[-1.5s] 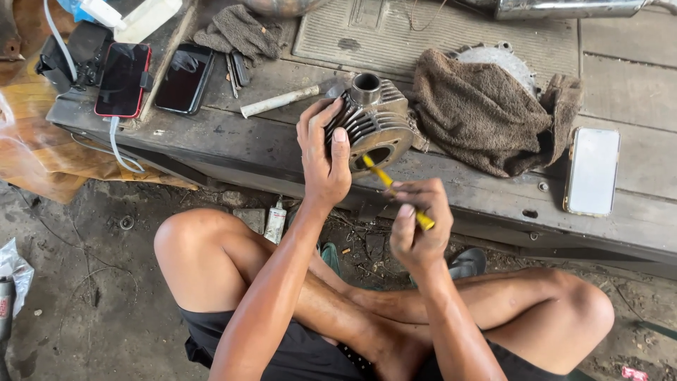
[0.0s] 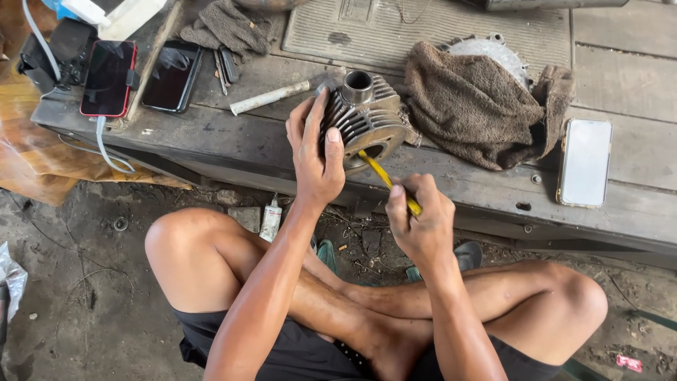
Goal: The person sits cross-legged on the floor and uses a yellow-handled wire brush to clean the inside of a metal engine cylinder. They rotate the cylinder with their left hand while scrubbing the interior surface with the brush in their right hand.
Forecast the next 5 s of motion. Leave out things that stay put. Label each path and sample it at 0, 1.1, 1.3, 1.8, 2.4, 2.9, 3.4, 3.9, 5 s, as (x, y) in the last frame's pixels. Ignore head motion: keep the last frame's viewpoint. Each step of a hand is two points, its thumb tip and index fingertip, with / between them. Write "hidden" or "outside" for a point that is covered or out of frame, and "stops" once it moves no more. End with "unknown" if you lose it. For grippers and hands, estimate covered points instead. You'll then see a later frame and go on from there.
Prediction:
right hand: (399, 188)/(398, 193) (409, 195)/(404, 198) (400, 192)/(397, 195) (386, 191)/(385, 192) (392, 198)/(399, 202) (387, 185)/(391, 183) (386, 173)/(380, 164) (394, 176)/(384, 168) (399, 196)/(386, 191)

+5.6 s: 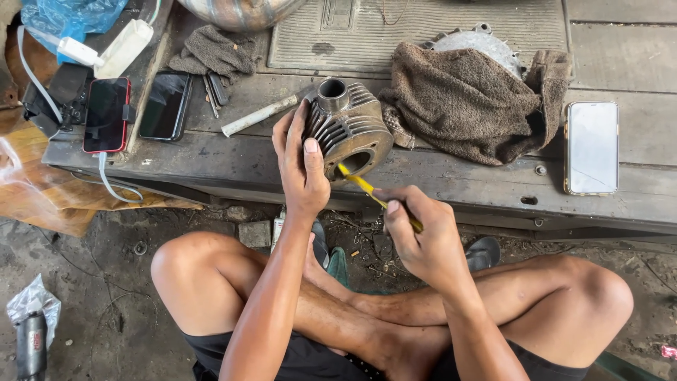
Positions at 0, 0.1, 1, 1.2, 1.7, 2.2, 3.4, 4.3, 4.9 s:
right hand: (394, 205)/(376, 201) (402, 204)/(385, 198) (401, 203)/(382, 199) (396, 203)/(377, 197) (405, 198)/(384, 195) (400, 198)/(385, 193) (385, 200)/(370, 198) (396, 202)/(380, 198) (405, 191)/(384, 189)

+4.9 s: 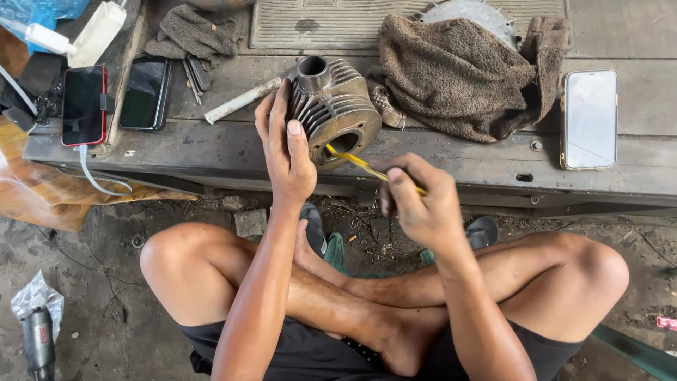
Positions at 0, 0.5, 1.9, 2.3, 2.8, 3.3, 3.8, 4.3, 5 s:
finned metal engine cylinder: (335, 108) (334, 108) (360, 85) (340, 114) (329, 113) (334, 119) stops
yellow-handled wire brush: (371, 169) (377, 171) (388, 149) (373, 169) (365, 164) (378, 170) (365, 160) (372, 173) (378, 155)
left hand: (291, 125)/(284, 83) (289, 124)/(283, 83) (352, 122)/(301, 80) (338, 130)/(291, 87) (321, 115)/(284, 84) (338, 127)/(298, 92) stops
right hand: (393, 171)/(372, 171) (401, 175)/(380, 174) (402, 164)/(387, 155) (388, 182)/(371, 173) (373, 181)/(364, 172) (385, 183)/(376, 173) (371, 170)/(362, 163) (377, 183)/(368, 178) (394, 161)/(381, 157)

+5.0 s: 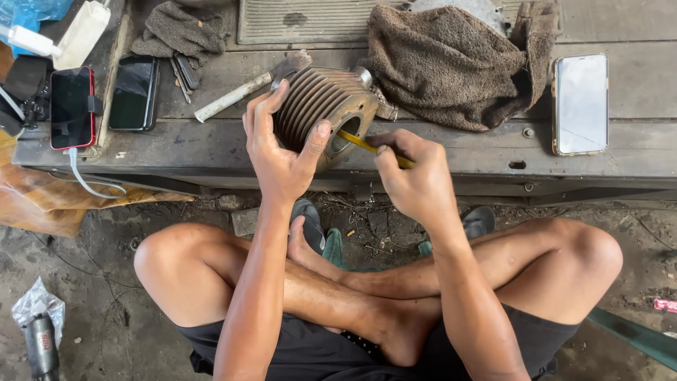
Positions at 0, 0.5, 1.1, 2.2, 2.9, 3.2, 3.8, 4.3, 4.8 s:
yellow-handled wire brush: (369, 147) (381, 152) (370, 145) (391, 157) (373, 153) (373, 153) (364, 148) (376, 158) (362, 150)
left hand: (326, 125)/(288, 88) (325, 124)/(286, 87) (326, 125)/(289, 87) (314, 137)/(279, 79) (309, 137)/(276, 81) stops
right hand: (385, 153)/(373, 149) (406, 158)/(388, 156) (383, 151)/(367, 149) (396, 164)/(385, 153) (380, 158)/(374, 157) (385, 168)/(380, 169) (372, 157)/(366, 162) (395, 171)/(384, 173) (365, 161)/(365, 167)

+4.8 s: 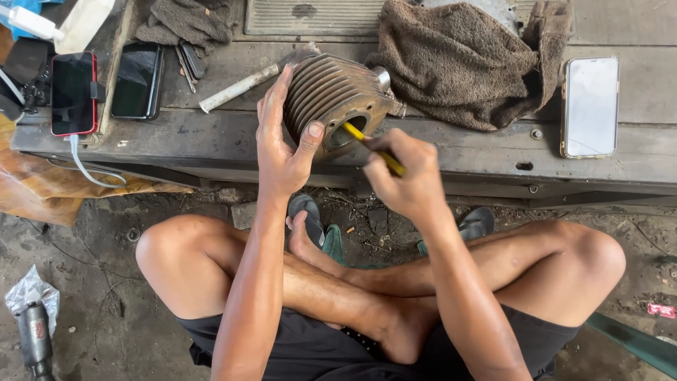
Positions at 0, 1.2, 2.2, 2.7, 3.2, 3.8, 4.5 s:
yellow-handled wire brush: (370, 145) (356, 153) (364, 160) (352, 152) (362, 165) (359, 159) (365, 163)
right hand: (373, 157)/(372, 162) (357, 171)/(354, 164) (368, 183)/(360, 172) (356, 172)/(357, 181) (365, 191)/(361, 184) (362, 180)/(361, 180) (366, 183)/(362, 181)

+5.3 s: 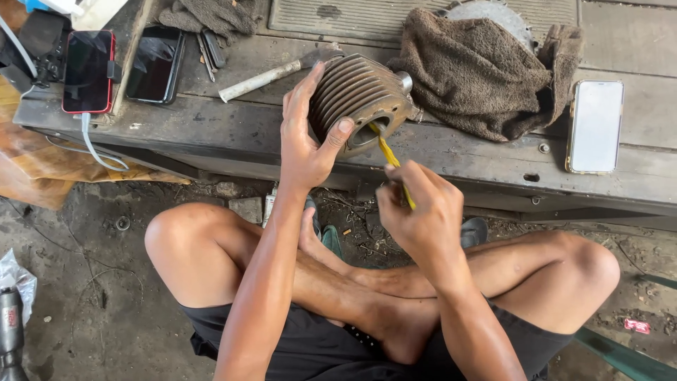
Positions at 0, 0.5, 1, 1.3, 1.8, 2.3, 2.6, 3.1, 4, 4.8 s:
finned metal engine cylinder: (359, 103) (359, 104) (357, 103) (360, 101) (360, 98) (343, 97) (370, 82) (394, 73) stops
yellow-handled wire brush: (394, 161) (383, 152) (443, 173) (477, 148) (489, 141) (480, 134) (475, 150) (428, 145) (409, 145) (410, 136)
left hand: (346, 121)/(320, 68) (349, 122)/(321, 69) (348, 121)/(318, 68) (368, 138)/(305, 80) (354, 133)/(305, 74) (332, 129)/(311, 53) (389, 107)/(354, 35) (389, 56)/(393, 21) (390, 52)/(402, 23) (390, 57)/(400, 26)
right hand: (397, 184)/(391, 179) (385, 171)/(384, 172) (456, 197)/(442, 192) (486, 172)/(476, 163) (497, 165)/(489, 152) (483, 156)/(477, 145) (485, 169)/(481, 160) (432, 166)/(431, 154) (410, 165)/(414, 161) (411, 148)/(410, 147)

